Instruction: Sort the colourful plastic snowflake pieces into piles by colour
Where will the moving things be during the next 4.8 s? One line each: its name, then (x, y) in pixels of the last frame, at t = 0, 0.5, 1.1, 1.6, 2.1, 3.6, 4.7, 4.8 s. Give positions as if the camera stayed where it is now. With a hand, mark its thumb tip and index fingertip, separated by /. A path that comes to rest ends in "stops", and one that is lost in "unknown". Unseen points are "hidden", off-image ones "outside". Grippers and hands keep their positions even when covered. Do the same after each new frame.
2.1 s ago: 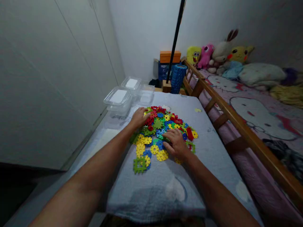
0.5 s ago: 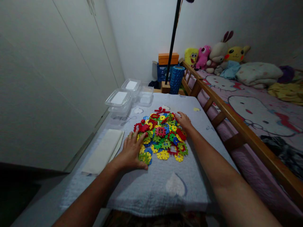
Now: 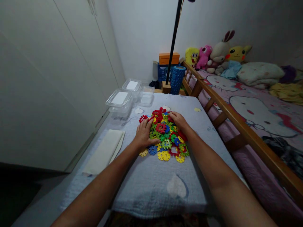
pile of colourful snowflake pieces: (164, 134) (161, 135) (163, 135) (161, 134) (159, 132) (160, 129) stops
left hand: (159, 141)/(153, 120) (149, 131)/(142, 120) (151, 132)/(147, 121) (152, 132)/(147, 121) (152, 132)/(148, 121) (165, 142)/(156, 123) (144, 126)/(143, 123) (144, 126)/(143, 123)
right hand: (169, 114)/(168, 118) (158, 110)/(160, 108) (168, 119)/(164, 117) (174, 159)/(179, 132) (167, 141)/(168, 127) (176, 137)/(173, 124) (179, 136)/(177, 135) (178, 136)/(176, 134)

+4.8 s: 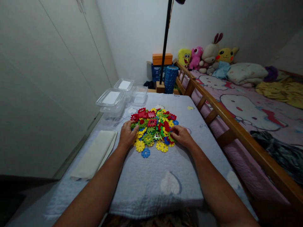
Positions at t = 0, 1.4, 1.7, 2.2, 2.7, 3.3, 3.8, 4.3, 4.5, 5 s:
blue snowflake piece: (176, 123) (176, 123) (176, 123) (176, 123) (174, 124) (177, 126) (176, 125) (177, 125) (181, 124) (190, 123)
right hand: (172, 134)/(170, 133) (156, 123)/(157, 119) (149, 128)/(151, 120) (176, 124)/(173, 122) (173, 128)/(172, 124) (175, 128)/(174, 125) (176, 127)/(173, 125) (177, 126)/(175, 125) (183, 124)/(182, 121) (193, 124)/(192, 123)

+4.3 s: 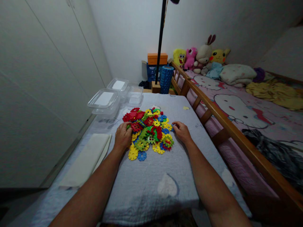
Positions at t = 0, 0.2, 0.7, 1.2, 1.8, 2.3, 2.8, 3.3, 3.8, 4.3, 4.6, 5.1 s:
blue snowflake piece: (174, 126) (177, 125) (186, 124) stops
yellow snowflake piece: hidden (169, 128) (169, 128) (169, 128) (169, 127) (183, 134) (189, 143) stops
lime green square frame piece: (168, 141) (168, 141) (168, 141) (168, 141) (168, 141) (168, 141) (168, 141) (168, 140) (173, 136) (182, 118) (178, 116) (171, 106)
right hand: (173, 127)/(171, 125) (180, 124)/(178, 121) (189, 124)/(188, 123) (179, 125)/(177, 124) (169, 129)/(169, 125) (184, 133)/(182, 132) (190, 141)/(188, 140) (168, 146)/(169, 138) (171, 140)/(171, 135) (181, 122)/(181, 120) (177, 119)/(177, 117) (170, 109)/(171, 109)

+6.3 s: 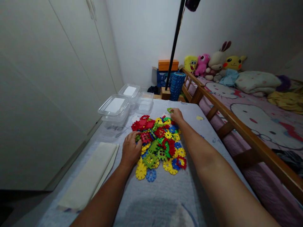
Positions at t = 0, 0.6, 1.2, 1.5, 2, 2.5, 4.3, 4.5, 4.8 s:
small red plastic piece: hidden hidden (173, 122) (175, 121) (186, 115) (189, 112) hidden (188, 113) (188, 113)
right hand: (172, 114)/(169, 112) (169, 115)/(166, 112) (174, 126)/(170, 124) (174, 124)/(173, 121) (186, 117)/(184, 115) (188, 117)/(186, 113) unknown

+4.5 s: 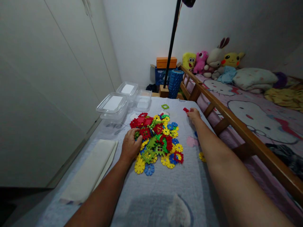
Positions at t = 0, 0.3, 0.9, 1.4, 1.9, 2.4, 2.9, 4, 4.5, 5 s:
blue snowflake piece: (174, 125) (174, 125) (176, 126) (201, 133) stops
small green snowflake piece: hidden hidden hidden hidden hidden hidden (174, 124) (192, 119) stops

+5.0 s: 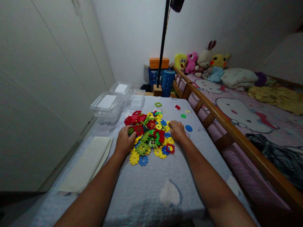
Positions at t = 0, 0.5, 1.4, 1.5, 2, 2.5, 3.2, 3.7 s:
yellow snowflake piece: (169, 123) (169, 124) (196, 146) (195, 147) (196, 150) stops
yellow snowflake piece: hidden (171, 141) (171, 141) (171, 141) (171, 141) (170, 139) (199, 145) hidden
right hand: (171, 128)/(168, 125) (170, 127)/(167, 127) (196, 144)/(192, 143) (194, 145)/(191, 142) (188, 145)/(186, 142) (172, 141)/(171, 138) (200, 143)/(197, 143) (190, 139)/(187, 137)

